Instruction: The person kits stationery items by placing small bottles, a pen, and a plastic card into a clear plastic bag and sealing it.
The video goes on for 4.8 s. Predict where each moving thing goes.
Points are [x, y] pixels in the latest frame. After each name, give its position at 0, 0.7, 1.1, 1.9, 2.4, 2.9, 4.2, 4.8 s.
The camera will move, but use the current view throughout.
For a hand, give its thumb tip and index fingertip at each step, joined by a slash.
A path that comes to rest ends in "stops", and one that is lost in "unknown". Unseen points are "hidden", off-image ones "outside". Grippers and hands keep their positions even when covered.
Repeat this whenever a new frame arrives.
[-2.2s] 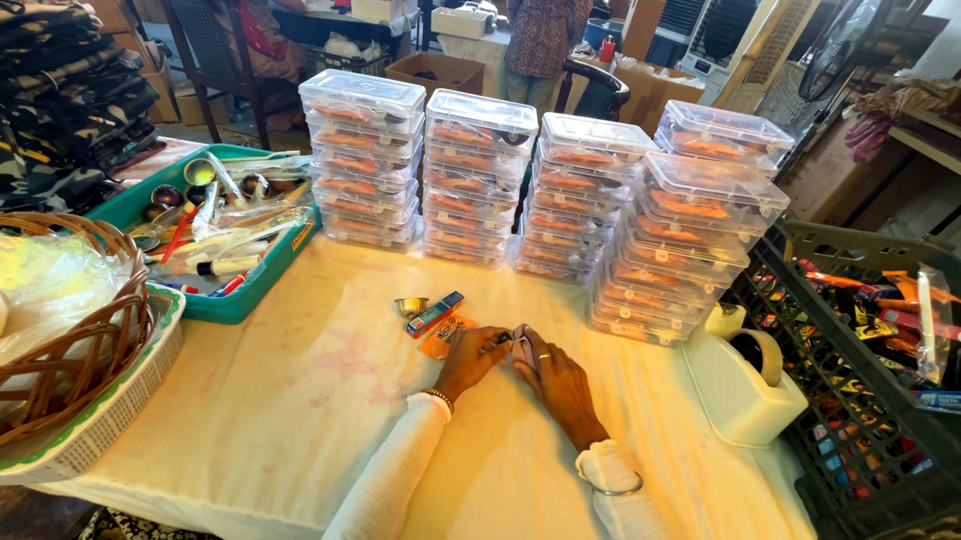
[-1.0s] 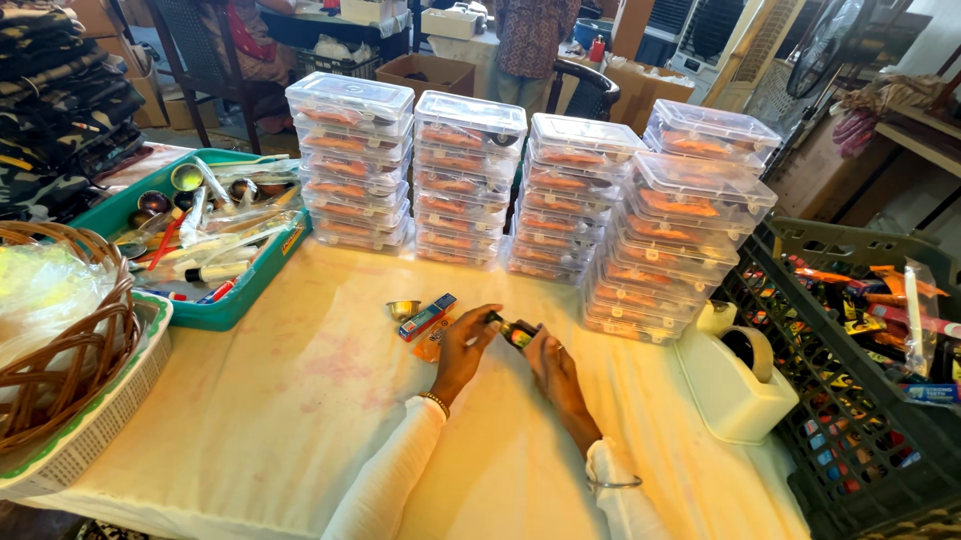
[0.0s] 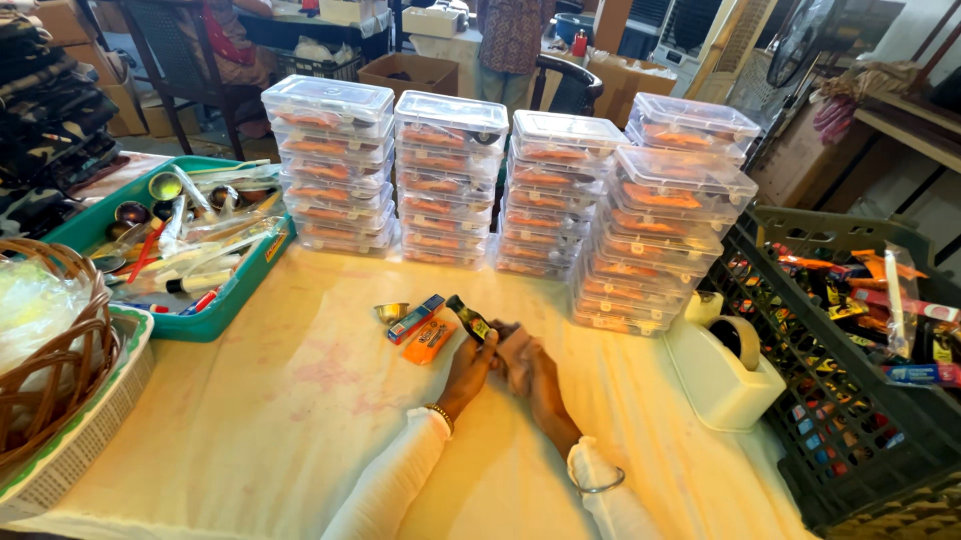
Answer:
small dark green bottle: [473, 322] [532, 341] [542, 350] [527, 350] [532, 369] [502, 320] [527, 328] [551, 366]
brown cloth: [512, 349] [528, 335] [539, 344] [581, 356] [544, 355] [551, 359] [530, 338] [558, 348]
left hand: [495, 332]/[501, 334] [514, 380]/[516, 341] [529, 379]/[530, 376] [500, 343]/[490, 370] [510, 360]/[497, 383] [496, 339]/[489, 335] [516, 365]/[516, 343] [538, 389]/[541, 358]
right hand: [539, 341]/[514, 343] [528, 341]/[528, 333] [553, 336]/[536, 345] [641, 344]/[594, 321] [548, 340]/[538, 360] [567, 329]/[574, 337] [525, 347]/[544, 332] [574, 334]/[564, 340]

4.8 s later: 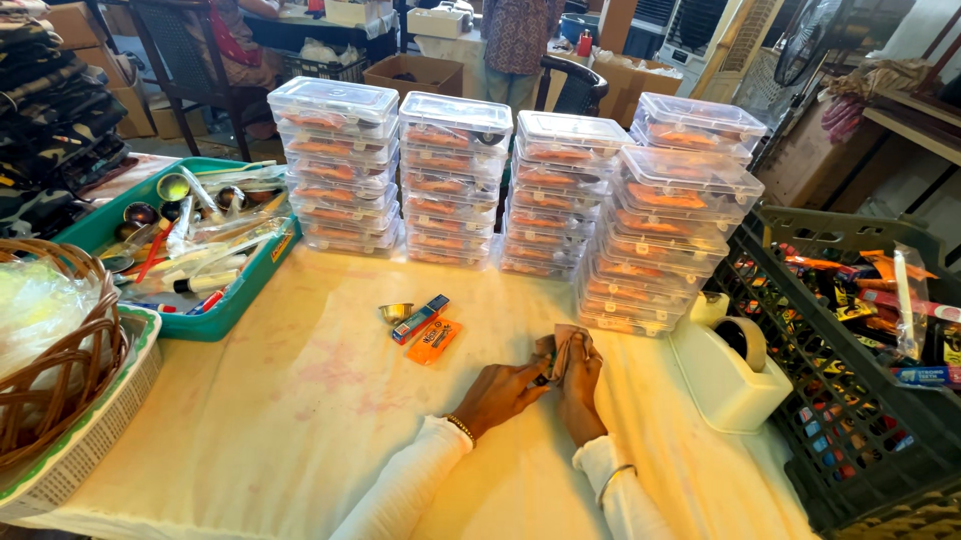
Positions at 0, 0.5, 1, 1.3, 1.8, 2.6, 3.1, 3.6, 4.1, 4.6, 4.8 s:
small dark green bottle: [556, 368] [554, 365] [551, 345] [513, 336] [492, 334] [521, 284] [574, 379] [536, 358] [497, 329] [486, 302] [499, 317]
brown cloth: [563, 349] [575, 346] [544, 343] [511, 342] [481, 336] [517, 293] [568, 378] [531, 350] [497, 327] [487, 310] [496, 317]
left hand: [543, 390]/[546, 359] [528, 364]/[544, 377] [529, 377]/[531, 350] [491, 363]/[498, 341] [459, 363]/[468, 334] [524, 305]/[513, 295] [585, 379]/[575, 369] [542, 386]/[536, 376] [495, 355]/[491, 340] [484, 338]/[480, 327] [496, 346]/[485, 332]
right hand: [579, 335]/[568, 341] [594, 331]/[574, 326] [547, 336]/[537, 331] [513, 338]/[509, 336] [491, 324]/[480, 324] [518, 285]/[513, 287] [571, 345]/[565, 348] [528, 353]/[524, 351] [483, 330]/[487, 324] [474, 324]/[496, 304] [497, 312]/[500, 316]

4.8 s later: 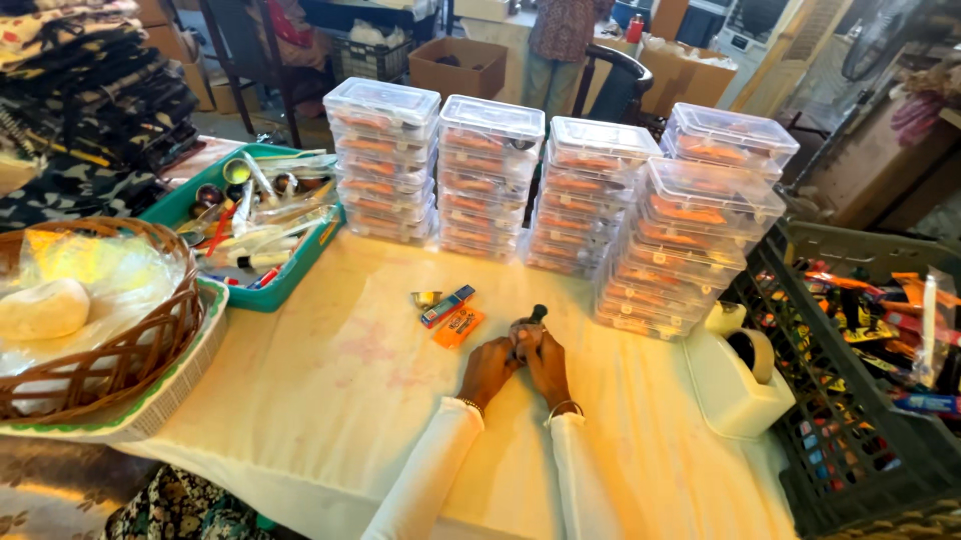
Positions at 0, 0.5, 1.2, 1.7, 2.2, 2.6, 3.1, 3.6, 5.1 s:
small dark green bottle: [527, 334] [550, 341] [558, 355] [557, 344] [543, 324] [563, 347] [554, 339] [574, 372] [558, 344]
brown cloth: [524, 334] [555, 346] [568, 355] [554, 343] [549, 333] [553, 342] [544, 341] [591, 346] [560, 344]
left hand: [523, 362]/[513, 348] [528, 366]/[528, 363] [546, 384]/[541, 359] [547, 384]/[539, 368] [535, 360]/[527, 352] [546, 384]/[540, 375] [541, 385]/[539, 362] [562, 389]/[563, 394] [546, 382]/[539, 369]
right hand: [525, 332]/[528, 332] [550, 332]/[538, 335] [575, 344]/[560, 338] [552, 341]/[543, 340] [557, 335]/[548, 331] [582, 334]/[566, 324] [555, 335]/[537, 343] [623, 339]/[587, 338] [556, 338]/[548, 338]

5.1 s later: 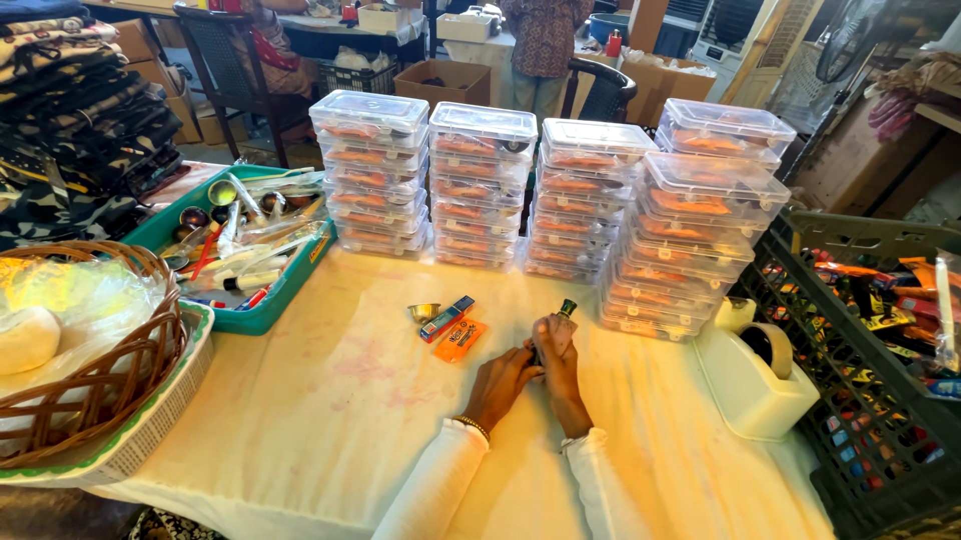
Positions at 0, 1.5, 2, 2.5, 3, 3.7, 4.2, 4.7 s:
small dark green bottle: [551, 333] [508, 345] [482, 339] [504, 346] [493, 341] [510, 350] [517, 357] [500, 345]
brown cloth: [553, 334] [527, 345] [490, 361] [521, 387] [511, 350] [532, 344] [526, 331] [522, 393]
left hand: [541, 370]/[532, 358] [510, 336]/[507, 324] [481, 324]/[474, 319] [499, 334]/[503, 320] [481, 324]/[479, 320] [496, 337]/[495, 333] [516, 350]/[520, 344] [479, 323]/[478, 311]
right hand: [548, 328]/[540, 330] [520, 340]/[518, 356] [492, 368]/[501, 332] [496, 363]/[497, 349] [489, 364]/[508, 332] [509, 357]/[528, 342] [506, 364]/[522, 319] [502, 351]/[497, 352]

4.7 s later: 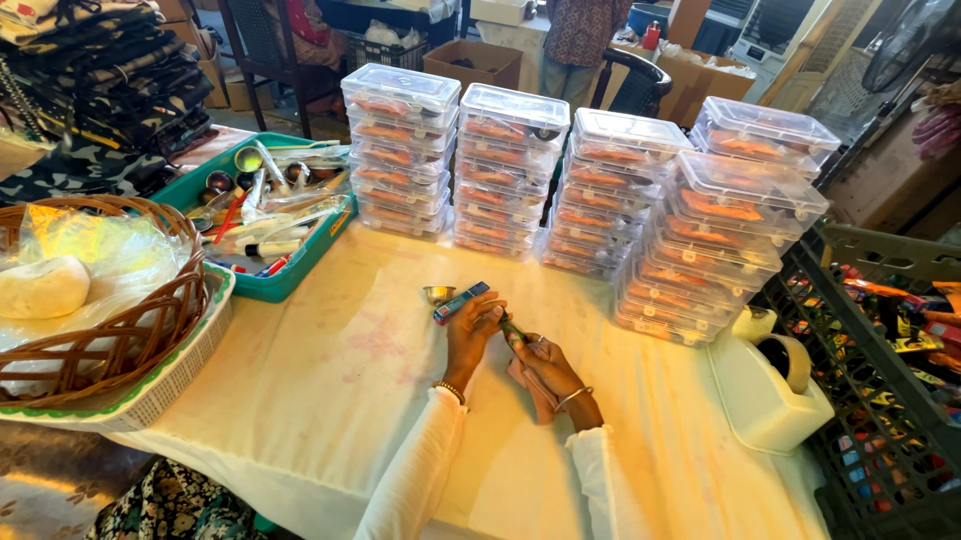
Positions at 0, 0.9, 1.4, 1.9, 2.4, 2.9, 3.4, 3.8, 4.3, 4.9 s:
small dark green bottle: [514, 336] [558, 347] [566, 366] [561, 361] [513, 333] [499, 335] stops
brown cloth: [533, 386] [557, 347] [581, 362] [579, 358] [624, 364] [618, 358] stops
clear plastic bag: hidden hidden hidden hidden hidden hidden hidden hidden outside [538, 326]
left hand: [497, 312]/[497, 300] [546, 348]/[540, 331] [564, 366]/[550, 349] [556, 358]/[550, 354] [500, 321]/[498, 315] [385, 263]/[380, 257] outside outside outside [502, 268]/[508, 261]
right hand: [517, 342]/[511, 342] [570, 329]/[564, 312] [599, 320]/[583, 317] [606, 327]/[584, 320] [563, 324]/[608, 304] [539, 346]/[555, 325] [534, 350]/[542, 341] [533, 348]/[541, 341] [531, 353]/[538, 344] [561, 336]/[559, 327]

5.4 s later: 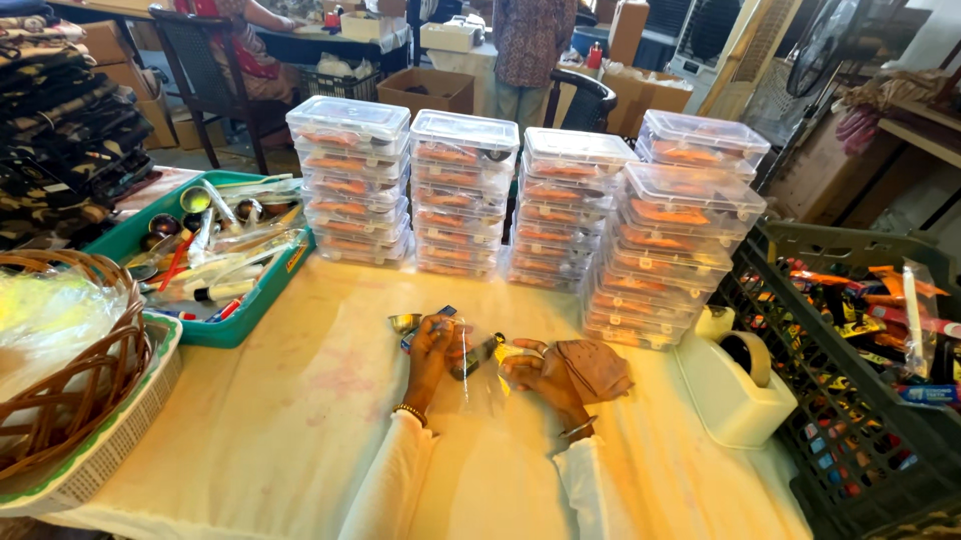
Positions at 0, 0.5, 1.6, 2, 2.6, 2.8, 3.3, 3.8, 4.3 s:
clear plastic bag: [480, 368] [483, 358] [480, 343] [481, 353] [493, 347] [495, 344] [513, 353] [484, 347] [460, 342]
left hand: [448, 325]/[451, 323] [460, 342]/[456, 329] [432, 321]/[436, 317] [429, 321]/[431, 316] [446, 328]/[449, 311] [461, 332]/[456, 311] [475, 338]/[473, 314] [465, 353]/[477, 329] [433, 329]/[470, 304]
right hand: [515, 367]/[518, 346] [524, 354]/[538, 333] [520, 347]/[524, 343] [514, 351]/[516, 348] [527, 339]/[500, 326] [523, 340]/[497, 323] [524, 337]/[496, 320] [464, 372]/[482, 321] [458, 378]/[467, 334]

